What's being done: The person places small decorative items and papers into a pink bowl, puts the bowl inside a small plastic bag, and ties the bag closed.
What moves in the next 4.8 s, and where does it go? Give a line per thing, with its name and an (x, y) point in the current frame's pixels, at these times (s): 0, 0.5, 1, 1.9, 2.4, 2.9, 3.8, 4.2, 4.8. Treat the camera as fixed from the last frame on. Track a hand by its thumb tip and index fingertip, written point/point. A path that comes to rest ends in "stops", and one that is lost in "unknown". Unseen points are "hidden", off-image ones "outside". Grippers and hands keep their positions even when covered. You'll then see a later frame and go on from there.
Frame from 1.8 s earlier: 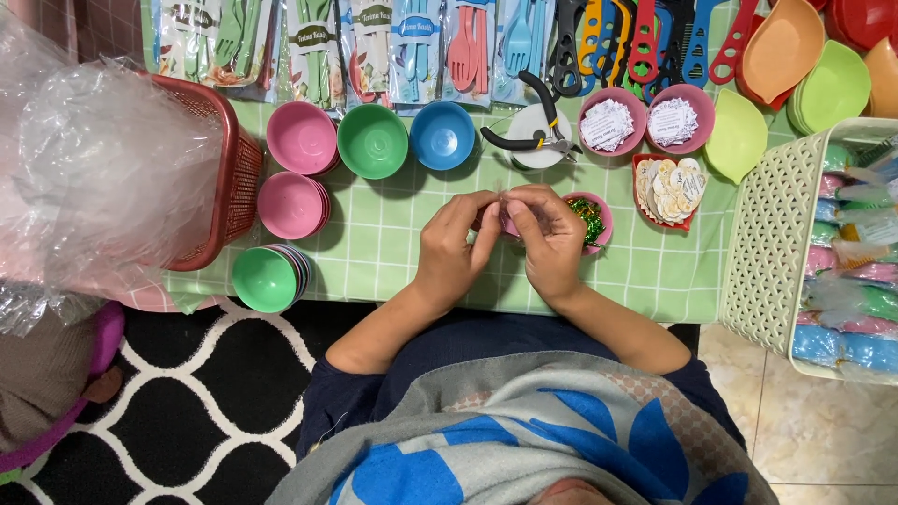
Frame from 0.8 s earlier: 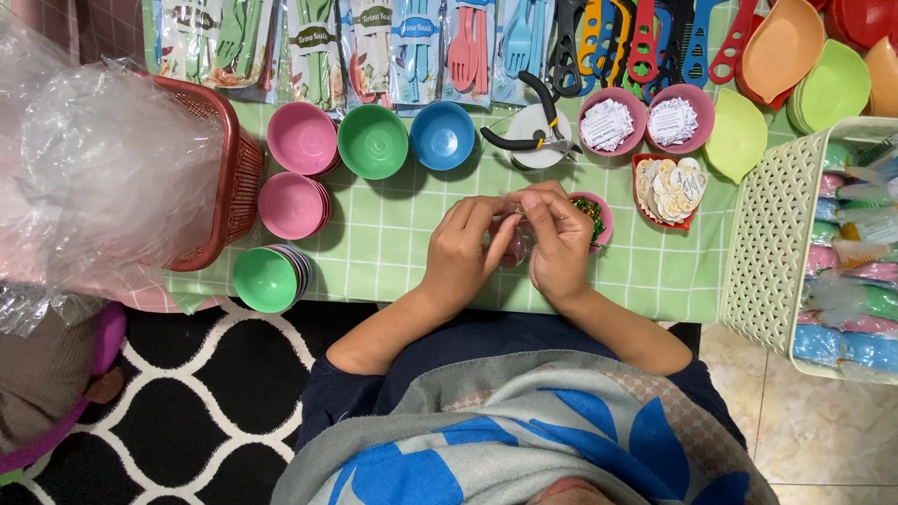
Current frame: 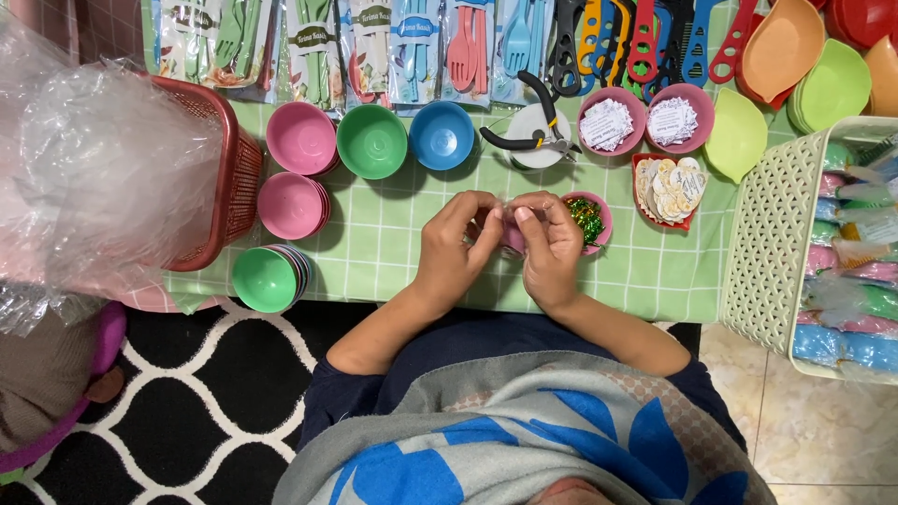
pink bowl in clear plastic bag: (514, 234) (511, 237) (512, 235) (506, 241) (506, 242) (506, 243) (499, 247) (496, 246) (493, 254)
left hand: (496, 210)/(498, 213) (498, 208)/(495, 214) (501, 209)/(501, 208) (495, 216)/(491, 218) (496, 210)/(500, 214) (513, 228)/(505, 222) (487, 218)/(502, 211) (492, 230)/(507, 212) (506, 232)/(513, 239)
right hand: (522, 206)/(514, 204) (514, 212)/(510, 212) (520, 208)/(509, 208) (514, 217)/(509, 213) (512, 218)/(506, 217) (521, 215)/(512, 208) (501, 222)/(506, 217) (501, 223)/(513, 221) (513, 217)/(519, 222)

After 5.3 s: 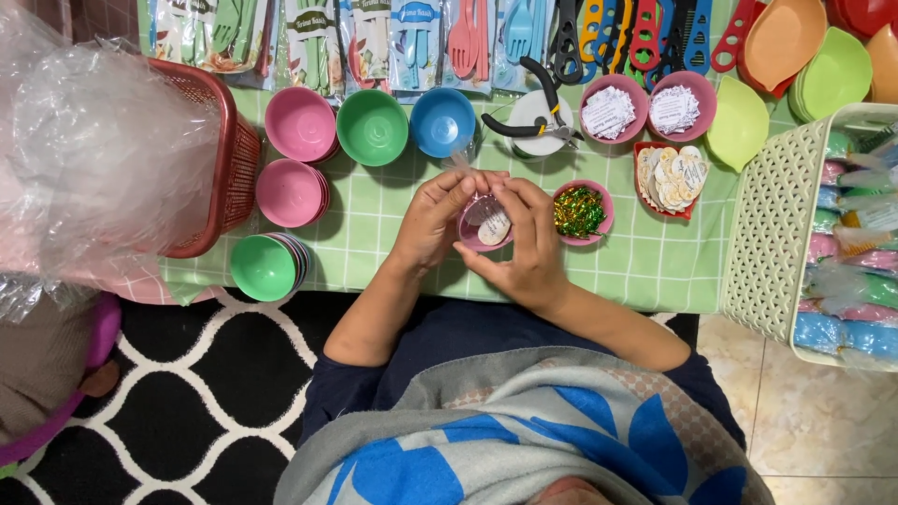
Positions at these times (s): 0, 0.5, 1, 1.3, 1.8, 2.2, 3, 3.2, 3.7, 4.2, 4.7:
pink bowl in clear plastic bag: (485, 223) (492, 216) (509, 193) (509, 190) (510, 198) (510, 200) (514, 218) (532, 225) (537, 214) (527, 205) (522, 206)
green metallic twist tie: hidden hidden hidden hidden hidden hidden (584, 217) (584, 214) (565, 209) (591, 211) (606, 218)
left hand: (473, 174)/(485, 188) (469, 165)/(484, 187) (488, 134)/(503, 162) (490, 132)/(504, 159) (498, 140)/(510, 165) (502, 142)/(512, 169) (530, 169)/(534, 196) (558, 199)/(557, 218) (553, 196)/(552, 214) (540, 185)/(542, 202) (534, 181)/(540, 197)
right hand: (453, 240)/(495, 186) (460, 238)/(489, 187) (604, 204)/(620, 208) (593, 206)/(607, 211) (602, 201)/(610, 209) (606, 202)/(614, 209) (588, 222)/(586, 213) (592, 220)/(592, 215) (582, 202)/(570, 212) (595, 207)/(589, 204) (614, 221)/(609, 211)

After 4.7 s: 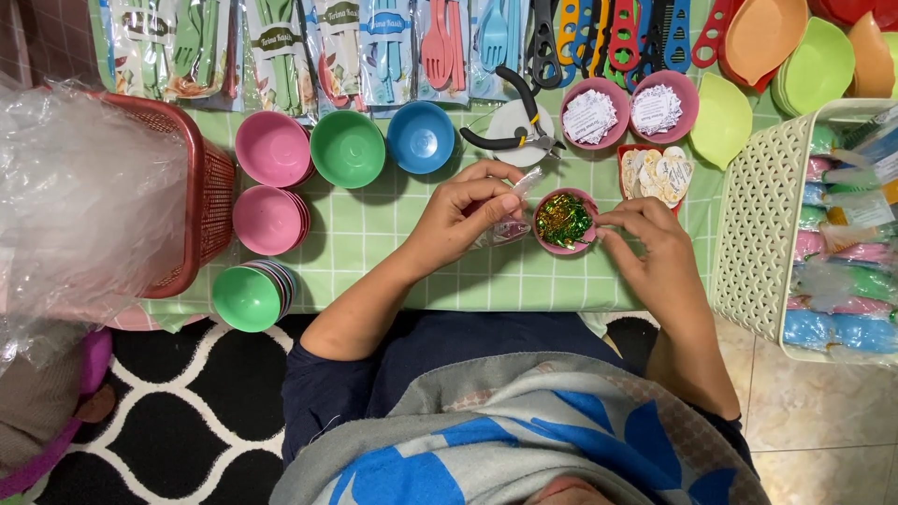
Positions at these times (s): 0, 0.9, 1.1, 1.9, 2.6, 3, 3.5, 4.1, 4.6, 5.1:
pink bowl in clear plastic bag: (505, 226) (501, 248) (508, 255) (504, 248) (508, 228) (508, 228) (501, 227) (506, 237) (498, 265) (500, 257)
green metallic twist tie: (592, 229) (594, 229) (567, 220) (541, 220) (531, 204) (529, 208) (517, 213) (521, 213) (517, 230) (516, 228)
left hand: (516, 201)/(523, 215) (525, 215)/(530, 233) (535, 229)/(537, 244) (525, 228)/(528, 245) (519, 204)/(517, 215) (521, 206)/(520, 218) (517, 194)/(528, 196) (512, 213)/(520, 211) (510, 224)/(521, 215) (513, 223)/(517, 209)
right hand: (600, 231)/(595, 221) (598, 234)/(599, 230) (576, 215)/(576, 215) (553, 220)/(550, 223) (536, 207)/(539, 202) (534, 209)/(536, 207) (515, 226)/(518, 220) (528, 218)/(526, 212) (523, 223)/(524, 215) (519, 220)/(523, 210)

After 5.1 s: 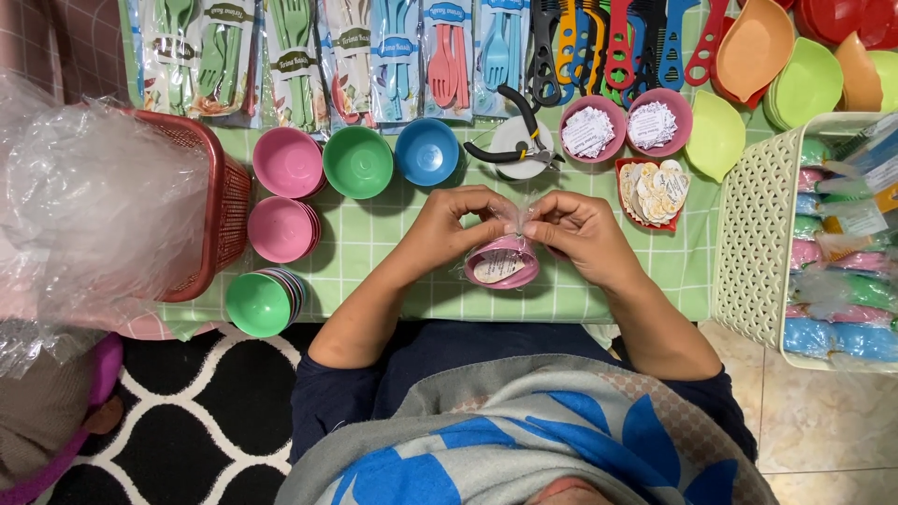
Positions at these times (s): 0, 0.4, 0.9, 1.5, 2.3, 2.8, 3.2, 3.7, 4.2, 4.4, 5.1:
pink bowl in clear plastic bag: (502, 262) (509, 261) (509, 257) (513, 258) (506, 251) (512, 264) (509, 237) (510, 237) (506, 237) (500, 233) (503, 222)
green metallic twist tie: (518, 234) hidden hidden hidden hidden hidden hidden hidden hidden hidden (501, 187)
left hand: (515, 229)/(518, 216) (520, 238)/(523, 216) (520, 236)/(522, 223) (522, 239)/(525, 228) (521, 225)/(519, 213) (522, 245)/(511, 201) (527, 232)/(508, 198) (525, 228)/(517, 188) (526, 226)/(513, 191) (502, 201)/(486, 171) (499, 208)/(476, 169)
right hand: (521, 228)/(524, 218) (523, 226)/(529, 216) (527, 221)/(529, 211) (531, 221)/(529, 219) (526, 225)/(526, 220) (513, 225)/(511, 193) (539, 198)/(541, 199) (533, 193)/(532, 190) (523, 186)/(523, 182) (539, 197)/(548, 157) (512, 207)/(510, 181)

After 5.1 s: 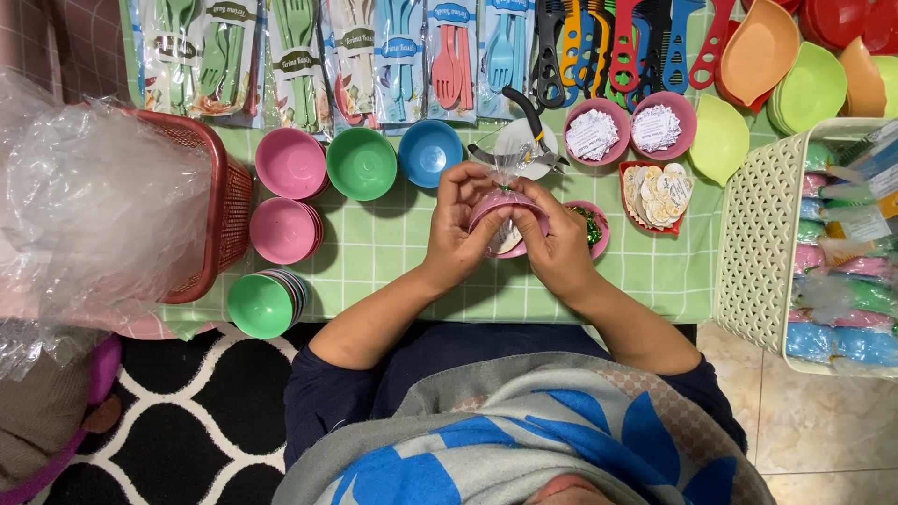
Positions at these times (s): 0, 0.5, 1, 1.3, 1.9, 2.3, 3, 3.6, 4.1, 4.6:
pink bowl in clear plastic bag: (507, 224) (506, 224) (508, 229) (508, 238) (520, 239) (519, 238) (527, 246) (514, 231) outside outside
left hand: (503, 210)/(480, 171) (501, 211)/(479, 180) (490, 203)/(476, 174) (500, 202)/(490, 181) (515, 216)/(505, 191) (517, 219)/(510, 192) (518, 223)/(523, 231) (505, 229)/(510, 214) (490, 221)/(503, 201) (499, 218)/(513, 212)
right hand: (516, 209)/(514, 184) (515, 211)/(514, 186) (508, 216)/(509, 192) (540, 203)/(536, 166) (528, 185)/(525, 184) (524, 190)/(519, 190) (530, 210)/(532, 197) (485, 268)/(528, 198) outside outside

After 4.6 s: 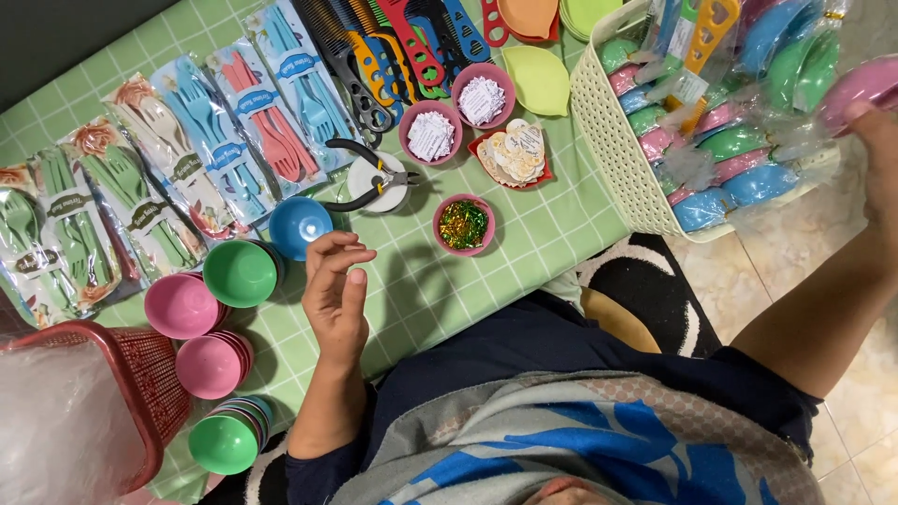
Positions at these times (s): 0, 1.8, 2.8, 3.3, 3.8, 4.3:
pink bowl in clear plastic bag: (862, 95) (854, 114) (792, 133) (797, 142) (758, 164) (753, 166)
green bowl in clear plastic bag: (803, 72) (803, 72) (803, 72) (803, 72) (803, 72) (785, 77)
left hand: (358, 270)/(371, 256) (371, 268)/(383, 258) (371, 267)/(384, 258) (374, 266)/(386, 258) (376, 269)/(389, 258) (381, 268)/(394, 257)
right hand: (851, 102)/(858, 90) (817, 147)/(860, 147) (750, 164)/(828, 109) (749, 167)/(841, 102) (755, 184)/(836, 90) (765, 129)/(817, 56)

